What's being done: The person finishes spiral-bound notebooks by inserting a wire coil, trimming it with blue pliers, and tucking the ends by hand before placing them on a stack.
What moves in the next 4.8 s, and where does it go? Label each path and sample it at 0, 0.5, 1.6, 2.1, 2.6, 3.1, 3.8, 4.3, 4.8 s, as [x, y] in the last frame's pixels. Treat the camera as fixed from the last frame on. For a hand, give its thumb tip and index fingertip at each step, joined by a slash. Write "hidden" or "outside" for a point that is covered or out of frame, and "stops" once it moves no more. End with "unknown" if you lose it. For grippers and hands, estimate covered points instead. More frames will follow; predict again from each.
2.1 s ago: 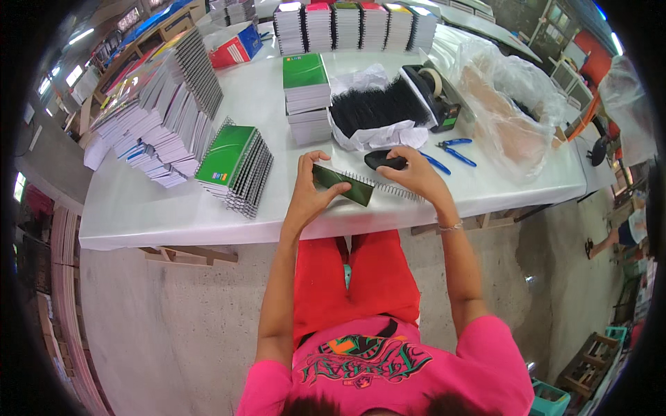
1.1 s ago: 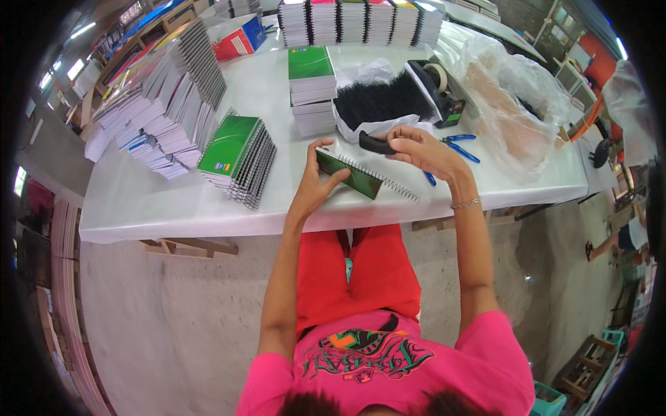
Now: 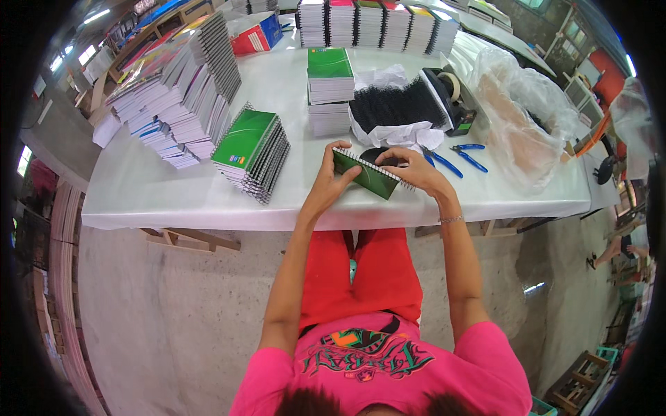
green notebook: [366, 175] [368, 168] [372, 169] [369, 168] [256, 107] [227, 122] [248, 148] [249, 147] [239, 134]
black rubber pad: [378, 157] [395, 155] stops
blue pliers: [439, 161] [433, 163] [351, 194] [360, 210] [452, 160] stops
black wire coil: [375, 170] [367, 155] [368, 159] [366, 159] [253, 78] [241, 109] hidden hidden hidden
left hand: [363, 171]/[350, 145] [348, 160]/[343, 156] [339, 173]/[345, 161] [339, 177]/[342, 164] [218, 106]/[218, 100] [227, 79]/[244, 76] [274, 112]/[289, 116] [278, 111]/[291, 116] [304, 74]/[306, 64]
right hand: [384, 172]/[379, 165] [434, 179]/[445, 156] [351, 219]/[363, 181] [367, 211]/[351, 205] [444, 173]/[457, 154] [444, 173]/[456, 154] [431, 142]/[436, 129] [366, 71]/[373, 64] [352, 68]/[356, 65]

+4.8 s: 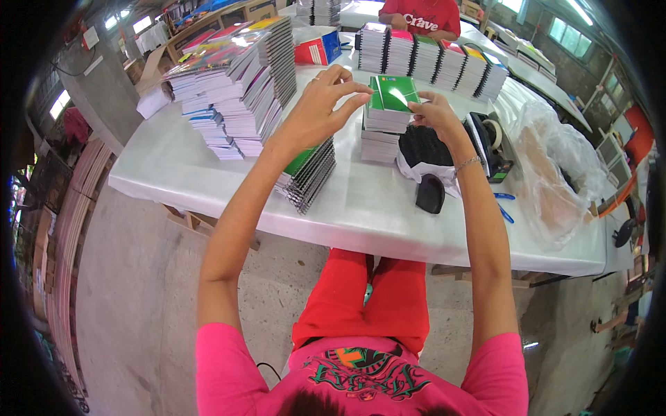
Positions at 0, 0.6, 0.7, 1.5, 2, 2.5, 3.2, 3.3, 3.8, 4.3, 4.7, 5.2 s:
green notebook: [394, 94] [383, 199] [389, 198] [382, 195] [383, 193] [378, 197] [373, 196] [379, 195] [385, 194] [376, 196] stops
left hand: [366, 101]/[367, 92] [373, 196]/[387, 188] [378, 195]/[391, 188] [398, 203]/[388, 185] [416, 202]/[388, 186] [408, 204]/[387, 191] [407, 202]/[385, 189] [410, 202]/[387, 189] [415, 205]/[390, 190] [407, 204]/[386, 191] stops
right hand: [405, 102]/[409, 99] [421, 166]/[420, 160] [452, 140]/[452, 137] [460, 149]/[461, 128] [461, 149]/[467, 131] [466, 146]/[468, 132] [461, 148]/[463, 134] [464, 148]/[466, 132] [473, 142]/[475, 123] [428, 197]/[426, 188] [420, 200]/[417, 193] [419, 200]/[419, 197]

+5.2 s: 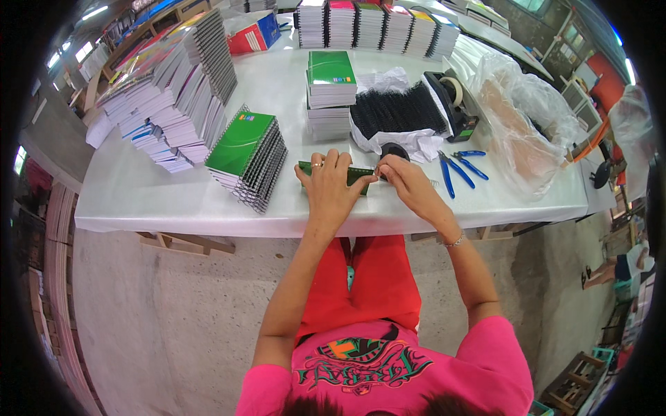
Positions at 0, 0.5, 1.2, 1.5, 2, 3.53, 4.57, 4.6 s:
green notebook: [336, 176] [335, 178] [343, 179] [342, 183] [346, 182] [352, 184] [357, 182] [358, 183]
black rubber pad: [393, 153] [393, 153] [392, 165] [389, 163] [384, 174] [364, 176] [368, 161] [369, 160]
black wire coil: [401, 176] [399, 171] [398, 179] [398, 201] [403, 197] [376, 191] [366, 177] [368, 176]
left hand: [369, 177]/[345, 166] [355, 172]/[343, 165] [339, 175]/[320, 160] [346, 181]/[322, 156] [356, 190]/[328, 154] [357, 188]/[332, 145] [353, 181]/[335, 149] [353, 181]/[335, 151]
right hand: [382, 173]/[381, 170] [371, 169]/[373, 165] [393, 173]/[387, 159] [399, 188]/[396, 167] [396, 187]/[398, 182] [376, 184]/[377, 182] [367, 166]/[376, 165] [369, 168]/[378, 165]

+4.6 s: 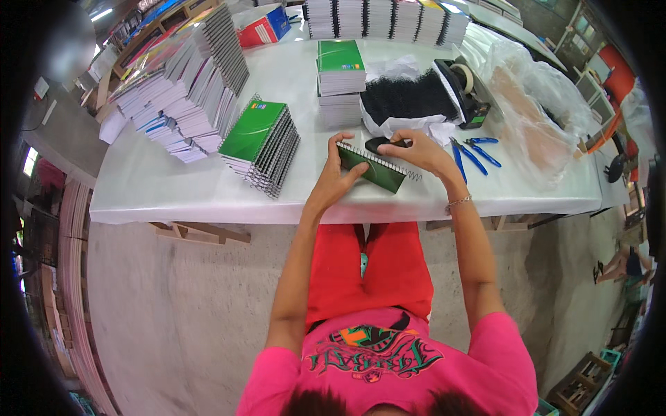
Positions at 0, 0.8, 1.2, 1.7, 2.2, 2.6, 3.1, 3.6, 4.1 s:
green notebook: [371, 168] [370, 163] [371, 163] [370, 162] [362, 162] [341, 150] [242, 124] [251, 127] [247, 127]
black rubber pad: [382, 146] [402, 151] stops
blue pliers: [464, 156] [469, 150] [365, 182] [348, 187] [346, 194] [370, 194] [447, 154] [440, 161] [440, 161]
black wire coil: [381, 162] [370, 152] [370, 153] [365, 153] [359, 150] [339, 132] [281, 118] [238, 110] [232, 116]
left hand: [366, 167]/[348, 138] [354, 158]/[350, 153] [349, 161]/[353, 151] [339, 165]/[345, 155] [333, 170]/[338, 156] [318, 153]/[319, 137] [218, 123]/[214, 124] [225, 135]/[224, 136] [247, 116]/[232, 110]
right hand: [382, 154]/[391, 151] [456, 157]/[472, 142] [363, 198]/[376, 163] [348, 203]/[361, 170] [346, 211]/[353, 184] [379, 181]/[367, 186] [445, 153]/[454, 137] [401, 81]/[402, 74] [357, 56]/[362, 61]

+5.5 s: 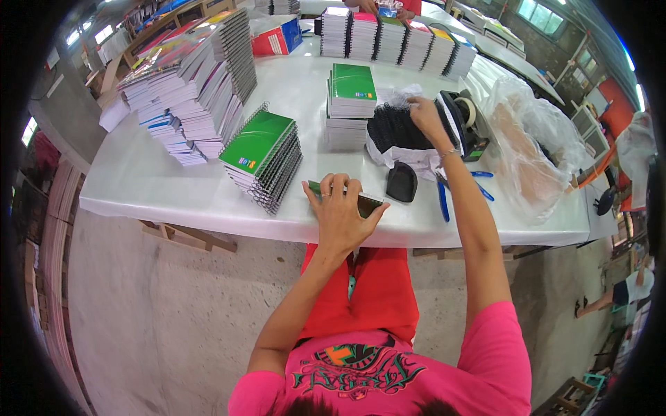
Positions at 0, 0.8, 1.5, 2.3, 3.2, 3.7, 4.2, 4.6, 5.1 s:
green notebook: [348, 200] [346, 195] [345, 195] [355, 195] [358, 195] [361, 198] [364, 196] [367, 196] [371, 197]
black rubber pad: [402, 182] [402, 182] [402, 182] [400, 182] [397, 190] [405, 186] [391, 180] [388, 178] [378, 176]
black wire coil: hidden [409, 201] [403, 200] [408, 206] [396, 211] [400, 215] [399, 204] [390, 197] [389, 198]
left hand: [387, 209]/[355, 190] [380, 202]/[358, 188] [372, 198]/[359, 184] [356, 194]/[335, 175] [369, 202]/[342, 171] [370, 203]/[347, 172] [372, 200]/[345, 157] [370, 197]/[346, 155] [371, 198]/[353, 157]
right hand: [407, 110]/[406, 103] [395, 201]/[391, 191] [388, 196]/[393, 192] [402, 195]/[399, 181] [405, 204]/[404, 190] [411, 202]/[405, 190] [396, 198]/[397, 191] [389, 192]/[392, 186] [385, 185]/[386, 184]

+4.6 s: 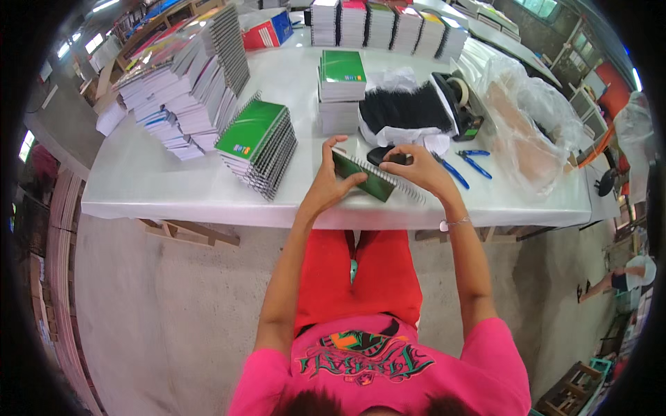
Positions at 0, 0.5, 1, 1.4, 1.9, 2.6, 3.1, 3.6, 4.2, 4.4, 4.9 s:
green notebook: [364, 177] [368, 178] [367, 180] [357, 169] [368, 166] [365, 171] [371, 168] [371, 168] [376, 167] [359, 155] [225, 126]
black rubber pad: [383, 157] [372, 155] [368, 155] [405, 160] [419, 157] stops
blue pliers: [450, 171] [450, 171] [450, 171] [448, 171] [447, 171] [379, 176] [369, 187] [356, 194] [369, 204] [389, 190] [448, 166]
black wire coil: [387, 178] [386, 179] [379, 176] [356, 157] [366, 156] [370, 155] [369, 158] [368, 160] [376, 157] [357, 142] [243, 114]
left hand: [368, 178]/[342, 139] [369, 180]/[348, 141] [369, 180]/[351, 140] [354, 169]/[335, 152] [346, 162]/[341, 156] [355, 173]/[350, 165] [351, 174]/[348, 166] [345, 178]/[349, 164] [346, 180]/[352, 164] [334, 164]/[334, 148] [238, 74]/[259, 72]
right hand: [385, 172]/[389, 167] [381, 165]/[382, 164] [378, 164]/[378, 164] [409, 180]/[411, 168] [440, 182]/[453, 161] [372, 202]/[386, 164] [363, 215]/[374, 176] [356, 220]/[363, 183] [379, 197]/[363, 198] [399, 192]/[391, 181] [447, 171]/[451, 156]

